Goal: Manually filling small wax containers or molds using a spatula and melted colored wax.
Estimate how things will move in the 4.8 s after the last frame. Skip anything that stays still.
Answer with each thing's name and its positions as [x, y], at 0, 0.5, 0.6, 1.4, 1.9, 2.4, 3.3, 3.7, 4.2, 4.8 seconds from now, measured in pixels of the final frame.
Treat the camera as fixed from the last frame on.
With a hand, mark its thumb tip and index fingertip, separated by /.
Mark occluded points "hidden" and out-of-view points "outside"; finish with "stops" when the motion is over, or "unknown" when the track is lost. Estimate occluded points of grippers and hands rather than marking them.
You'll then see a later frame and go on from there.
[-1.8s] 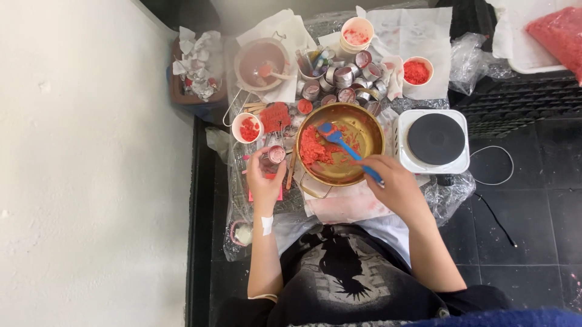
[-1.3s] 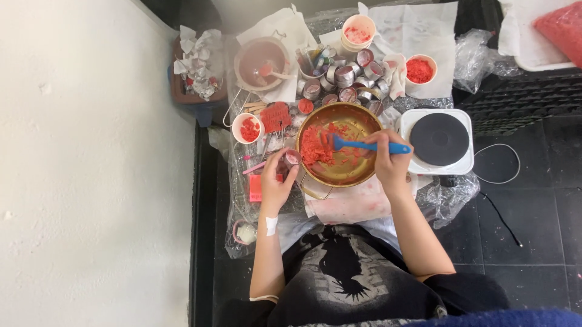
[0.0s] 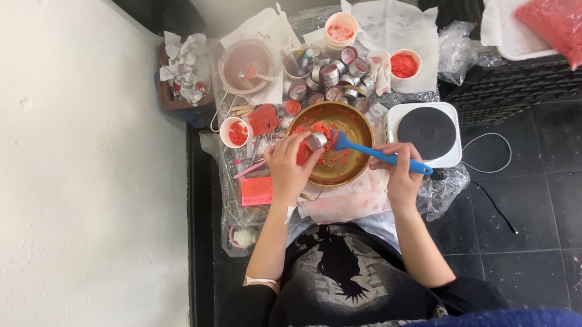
blue silicone spatula: [377, 154] [377, 156] [378, 156] [352, 165] [395, 161] [351, 146] [373, 154] [363, 166] [396, 151] [393, 146]
small metal tealight tin: [316, 141] [321, 141] [320, 141] [307, 143] [307, 142] [282, 144] [316, 137] [312, 136] [313, 137] [327, 134]
left hand: [323, 152]/[307, 135] [325, 152]/[313, 135] [324, 152]/[313, 134] [306, 152]/[291, 129] [305, 157]/[289, 133] [282, 157]/[266, 141] [317, 149]/[305, 131] [313, 147]/[303, 131] [315, 146]/[312, 123] [324, 141]/[331, 119]
right hand: [405, 147]/[388, 153] [412, 150]/[392, 157] [414, 150]/[394, 156] [382, 182]/[367, 184] [447, 160]/[414, 169] [372, 134]/[358, 141] [405, 150]/[385, 156] [386, 169]/[372, 170] [422, 149]/[404, 153] [419, 144]/[402, 148]

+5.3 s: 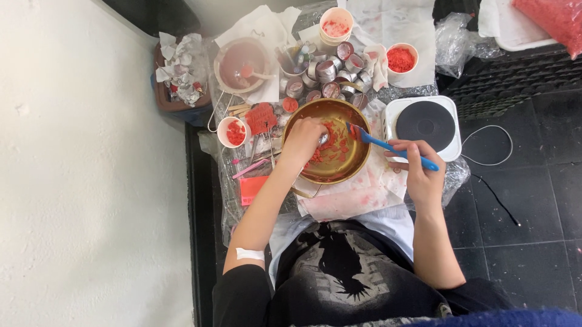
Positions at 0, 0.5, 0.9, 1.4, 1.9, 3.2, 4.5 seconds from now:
blue silicone spatula: [389, 147] [385, 148] [384, 149] [384, 147] [375, 157] [371, 164] [354, 155]
small metal tealight tin: [322, 137] [322, 136] [323, 137] [310, 135] [307, 141] [313, 142] [313, 147]
left hand: [317, 140]/[322, 135] [318, 145]/[324, 134] [321, 146]/[324, 129] [306, 146]/[304, 121] [303, 150]/[304, 131] [312, 154]/[305, 133] [301, 151]/[312, 138]
right hand: [413, 143]/[397, 148] [408, 144]/[393, 148] [406, 146]/[392, 149] [411, 145]/[394, 148] [417, 164]/[396, 166] [408, 180]/[388, 180] [388, 162]/[381, 162]

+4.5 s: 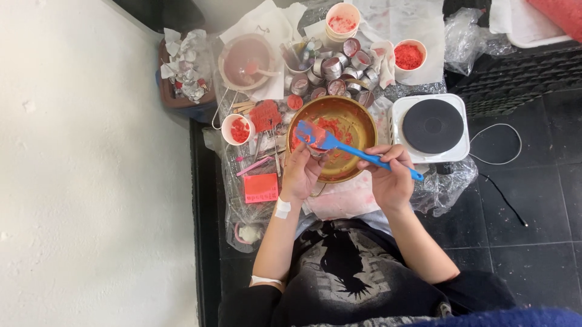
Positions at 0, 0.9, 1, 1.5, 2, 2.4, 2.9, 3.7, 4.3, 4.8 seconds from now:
blue silicone spatula: [358, 153] [393, 155] [398, 155] [400, 158] [374, 164] [379, 168] [383, 166] [387, 159] [398, 147] [364, 136]
small metal tealight tin: [317, 145] [324, 145] [325, 144] [324, 141] [331, 140] [330, 138] [320, 133] [332, 137] [314, 143] [297, 145]
left hand: [305, 149]/[316, 136] [313, 146]/[326, 135] [314, 148]/[324, 137] [326, 156]/[315, 136] [333, 154]/[324, 138] [330, 150]/[330, 137] [320, 144]/[318, 131] [331, 147]/[332, 134] [315, 157]/[302, 139] [303, 159]/[284, 144]
right hand: [393, 160]/[386, 160] [433, 158]/[421, 163] [439, 158]/[426, 163] [464, 183]/[410, 175] [419, 190]/[381, 180] [421, 193]/[384, 183] [433, 191]/[393, 182] [442, 169]/[401, 174] [416, 138]/[404, 145] [376, 128]/[373, 128]

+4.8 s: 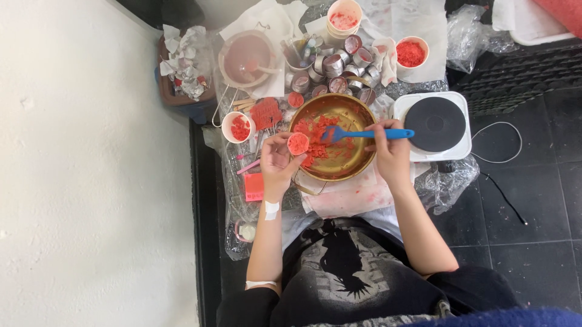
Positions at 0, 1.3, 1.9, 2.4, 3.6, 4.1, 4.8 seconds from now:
blue silicone spatula: [366, 134] [379, 150] [374, 151] [379, 166] [369, 162] [388, 156] [363, 167]
small metal tealight tin: [298, 144] [316, 131] [316, 132] [314, 130] [310, 135] [316, 139] [318, 138]
left hand: [304, 157]/[286, 142] [318, 143]/[308, 125] [315, 144]/[310, 122] [314, 142]/[307, 122] [309, 145]/[304, 128] [319, 153]/[308, 133] [325, 150]/[308, 139]
right hand: [378, 127]/[376, 127] [401, 156]/[399, 153] [392, 167]/[393, 165] [398, 182]/[396, 182] [375, 171]/[370, 164] [422, 163]/[403, 162] [377, 185]/[376, 185]

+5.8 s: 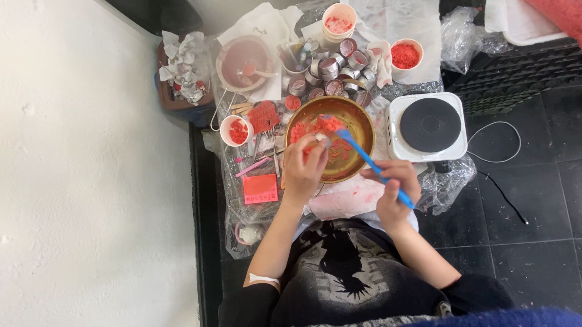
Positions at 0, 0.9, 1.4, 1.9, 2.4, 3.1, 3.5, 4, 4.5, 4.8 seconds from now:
blue silicone spatula: [366, 159] [378, 154] [374, 161] [377, 161] [374, 164] [383, 150] [339, 155] stops
small metal tealight tin: [322, 142] [301, 141] [305, 139] [309, 138] [312, 136] [307, 136] [313, 150] [320, 153] [307, 150] [304, 154]
left hand: [323, 150]/[322, 141] [284, 139]/[300, 131] [286, 134]/[304, 122] [298, 136]/[311, 128] [306, 138]/[312, 126] [305, 146]/[300, 125] [311, 165]/[299, 143] [321, 165]/[308, 146] [313, 161]/[291, 139] [314, 164]/[271, 129]
right hand: [394, 182]/[384, 173] [413, 168]/[395, 171] [405, 166]/[389, 174] [412, 167]/[393, 173] [407, 165]/[390, 175] [412, 160]/[398, 165] [340, 188]/[334, 163] [340, 168]/[336, 138] [349, 155]/[345, 141] [334, 154]/[338, 140]

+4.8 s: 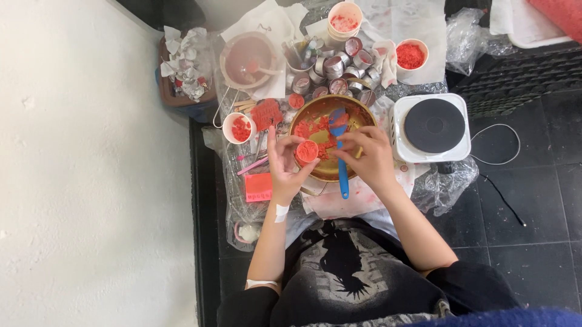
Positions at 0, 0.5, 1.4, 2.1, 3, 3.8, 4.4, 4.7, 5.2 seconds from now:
small metal tealight tin: [306, 151] [302, 150] [311, 150] [315, 147] [316, 146] [281, 117] [280, 113] [292, 118] [302, 112]
gold metal pan: [334, 138] [334, 138] [334, 138] [334, 138] [334, 138] [334, 138] [337, 138] [343, 145] [341, 147]
left hand: [317, 161]/[274, 125] [311, 155]/[283, 132] [319, 160]/[285, 125] [325, 155]/[286, 124] [330, 155]/[293, 128] [289, 120]/[273, 102] [286, 120]/[275, 94] [297, 124]/[290, 98] [301, 124]/[295, 96]
right hand: [337, 152]/[341, 137] [332, 152]/[330, 145] [329, 157]/[320, 137] [338, 162]/[330, 150] [349, 148]/[352, 130] [343, 152]/[337, 144] [347, 154]/[346, 145] [353, 155]/[352, 148] [366, 167]/[346, 161]

